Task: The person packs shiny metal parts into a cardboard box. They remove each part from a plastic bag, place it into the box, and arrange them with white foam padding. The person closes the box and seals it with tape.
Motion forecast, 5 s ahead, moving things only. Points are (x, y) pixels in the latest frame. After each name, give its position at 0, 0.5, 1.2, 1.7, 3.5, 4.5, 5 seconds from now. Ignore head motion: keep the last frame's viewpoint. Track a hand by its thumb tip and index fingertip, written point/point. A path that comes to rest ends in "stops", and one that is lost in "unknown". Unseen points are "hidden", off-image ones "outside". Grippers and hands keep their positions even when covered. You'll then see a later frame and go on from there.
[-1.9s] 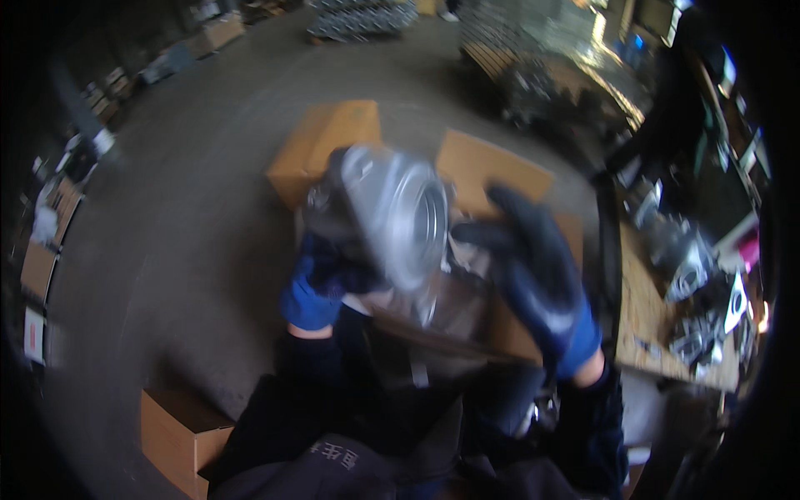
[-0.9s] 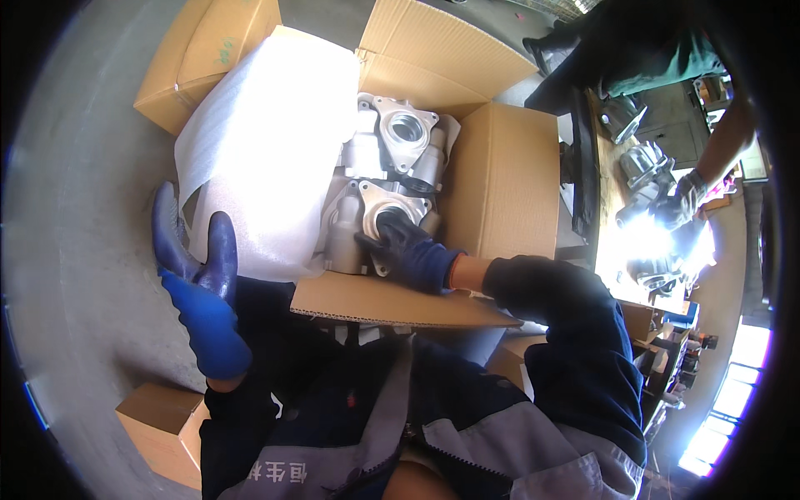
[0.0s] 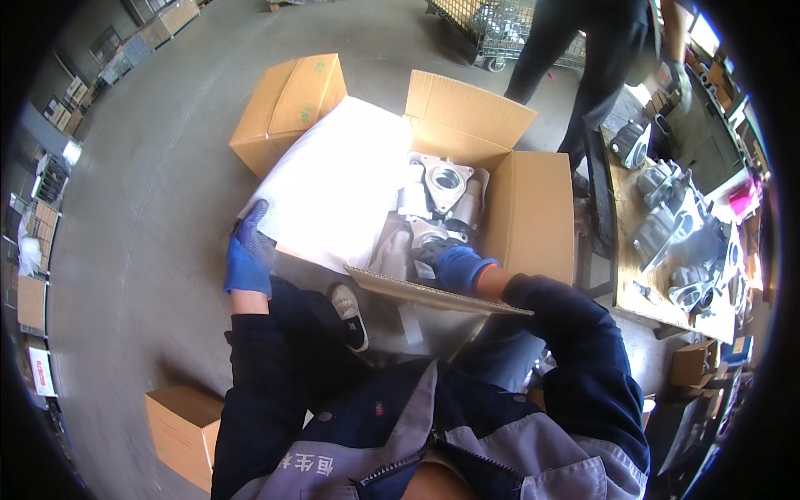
shiny metal flanged housing: (419, 250) (472, 282) hidden hidden hidden hidden hidden
white foam sheet: (335, 185) (539, 184) (501, 242) (440, 247) (486, 216) stops
shiny metal flanged housing: (662, 234) (662, 234) (662, 234) (662, 234) (303, 170) (359, 154) (351, 189)
left hand: (260, 205)/(275, 199) (514, 248)/(535, 228) (474, 221)/(475, 202) (476, 197)/(488, 194) (380, 194)/(340, 134) (275, 172)/(371, 136) (301, 244)/(325, 202)
right hand: (422, 285)/(413, 250) (515, 275)/(489, 238) (451, 299)/(454, 294) (630, 248)/(659, 237) (462, 298)/(463, 273) (464, 302)/(465, 276) (461, 306)/(462, 282)

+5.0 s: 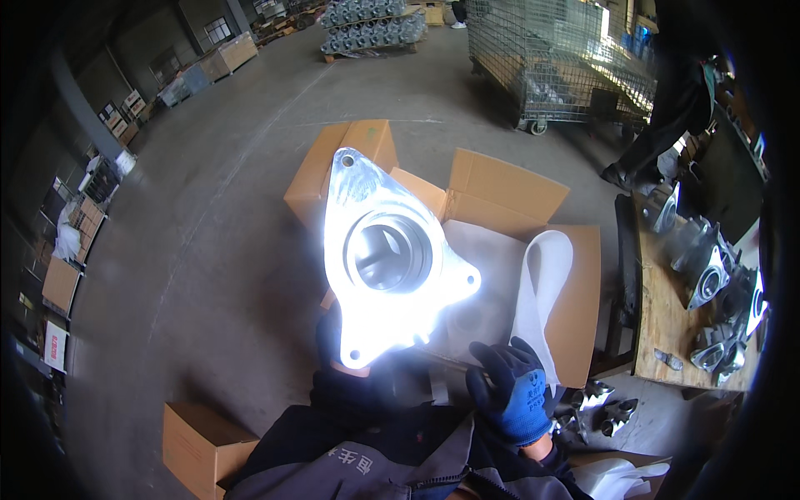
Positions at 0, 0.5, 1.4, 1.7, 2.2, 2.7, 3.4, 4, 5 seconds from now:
shiny metal flanged housing: (390, 256) (415, 243) (434, 248) (443, 246) (449, 244) (466, 246) (456, 245) (450, 247) (450, 240)
left hand: (339, 306)/(365, 269) (387, 251)/(402, 224) (442, 227)/(436, 200) (441, 234)/(434, 213) (453, 258)/(447, 225) (433, 271)/(412, 230) (433, 271)/(421, 237) (446, 262)/(432, 224) (444, 241)/(446, 218)
right hand: (478, 372)/(481, 350) (517, 388)/(520, 356) (573, 378)/(578, 356) (564, 337)/(592, 315) (441, 243)/(436, 223) (461, 254)/(474, 230) (452, 262)/(465, 233) (484, 250)/(488, 243) (709, 276)/(717, 278)

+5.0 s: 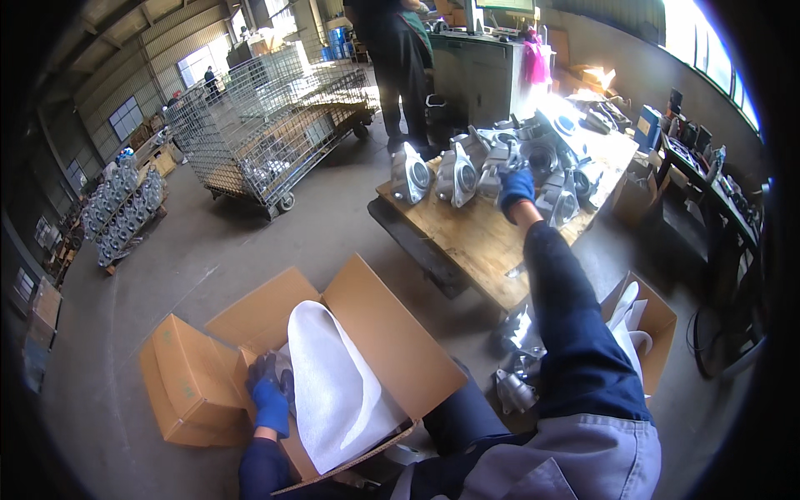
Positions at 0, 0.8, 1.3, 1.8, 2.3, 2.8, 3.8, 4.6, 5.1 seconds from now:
white foam sheet: (338, 385) (338, 385) (338, 385) (339, 368) (367, 367) (370, 367) (368, 367) (368, 359) (368, 359)
shiny metal flanged housing: (504, 165) (230, 427) (184, 495) (194, 479) (211, 465) (262, 419) (313, 433) stops
left hand: (281, 376)/(266, 359) (276, 450)/(216, 400) outside/(161, 468) outside/(180, 451) outside/(191, 454) (270, 439)/(238, 404) (291, 429)/(262, 421) (299, 441)/(265, 426) (272, 442)/(272, 436)
right hand: (495, 167)/(503, 159) (308, 404)/(261, 361) (327, 466)/(295, 455) (367, 410)/(343, 393) (466, 364)/(462, 356) (465, 371)/(461, 360) (461, 372)/(452, 361) (462, 323)/(435, 307) (329, 458)/(296, 439)

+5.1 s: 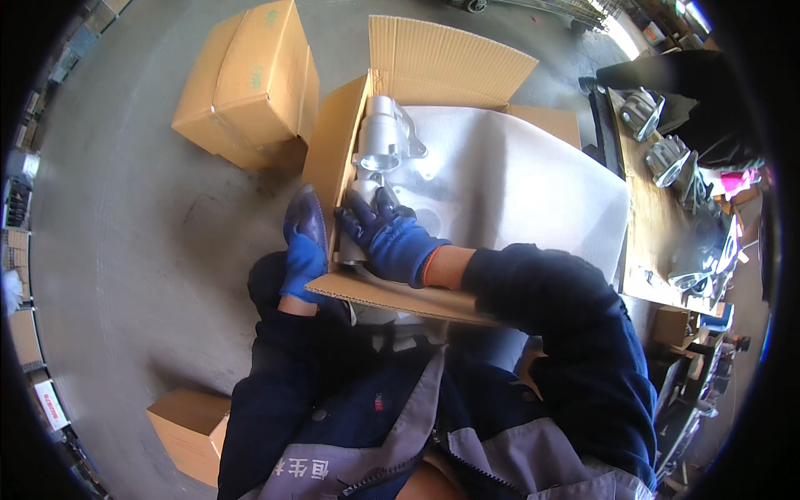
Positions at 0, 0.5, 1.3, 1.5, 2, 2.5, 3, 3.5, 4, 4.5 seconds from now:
shiny metal flanged housing: (365, 219) (413, 199) (388, 215) (387, 217) (369, 216) (383, 218) stops
shiny metal flanged housing: (669, 160) (669, 160) (669, 160) (669, 160) (669, 160) (669, 160) (669, 160) (676, 169) (676, 194) (681, 290)
left hand: (312, 193)/(313, 185) (322, 193)/(320, 182) (324, 193)/(322, 182) (327, 192)/(323, 182) (320, 196)/(319, 185) (325, 187)/(315, 171) (397, 130)/(390, 101) (406, 145)/(414, 115) (383, 60)/(370, 18) (581, 264)/(663, 187)
right hand: (361, 257)/(343, 209) (432, 191)/(414, 165) (407, 183)/(418, 158) (403, 182)/(402, 165) (374, 184)/(370, 156) (417, 210)/(413, 180) (652, 262)/(652, 253) (660, 167)/(677, 168) (690, 193)/(686, 185) (684, 304)/(684, 252)

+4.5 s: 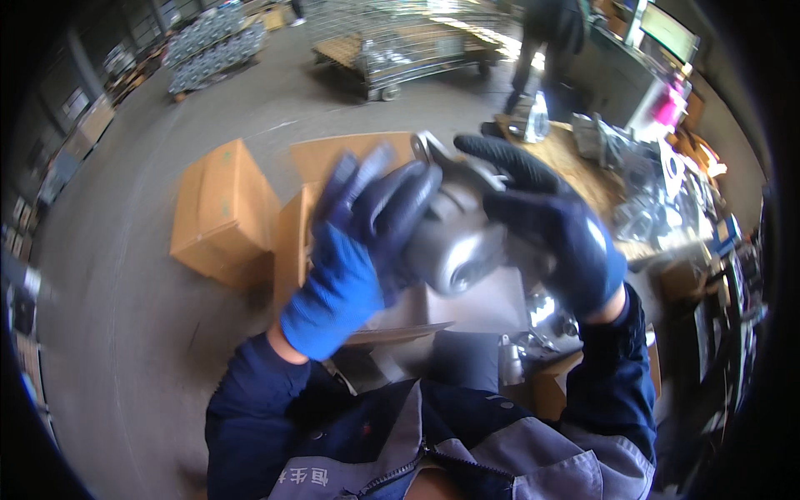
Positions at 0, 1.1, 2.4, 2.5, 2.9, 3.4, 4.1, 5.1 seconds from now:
shiny metal flanged housing: (456, 219) (260, 237) (271, 230) (279, 227) (294, 219) (284, 222) (330, 201) (505, 221)
left hand: (438, 256)/(434, 170) (213, 249)/(264, 205) (214, 236)/(273, 200) (221, 248)/(271, 214) (252, 234)/(293, 204) (259, 266)/(276, 234) (283, 197)/(342, 166) (514, 293)/(507, 257)
right hand: (501, 229)/(478, 196) (423, 337)/(415, 318) (445, 293)/(437, 278) (441, 285)/(441, 280) (377, 264)/(375, 271) (349, 354)/(345, 346) (421, 290)/(411, 285) (510, 338)/(563, 280)

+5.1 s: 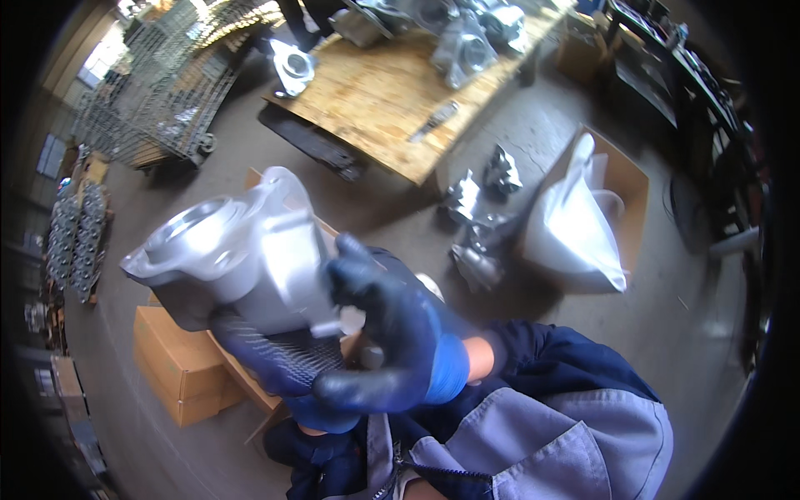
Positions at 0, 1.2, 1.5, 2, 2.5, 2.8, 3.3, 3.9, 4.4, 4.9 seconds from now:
shiny metal flanged housing: (244, 256) (476, 240) hidden hidden hidden hidden hidden hidden hidden hidden
shiny metal flanged housing: (291, 67) (291, 67) (291, 67) (310, 66) (217, 313) (193, 421) (200, 429) (179, 448) (199, 412) (208, 417)
left hand: (295, 325)/(291, 270) (265, 365)/(239, 352) (266, 376)/(243, 359) (215, 410)/(185, 402) (266, 300)/(166, 287) (222, 451)/(201, 433) (246, 451)/(219, 450) (184, 423)/(151, 443) (237, 431)/(212, 434) (212, 466)/(194, 446)
right hand: (323, 375)/(324, 274) (484, 210)/(480, 212) (350, 62)/(337, 33) (305, 67)/(317, 42) (184, 314)/(138, 242) (202, 371)/(191, 370) (274, 353)/(270, 359) (282, 355)/(273, 358) (286, 351)/(277, 355) (286, 367)/(277, 364)

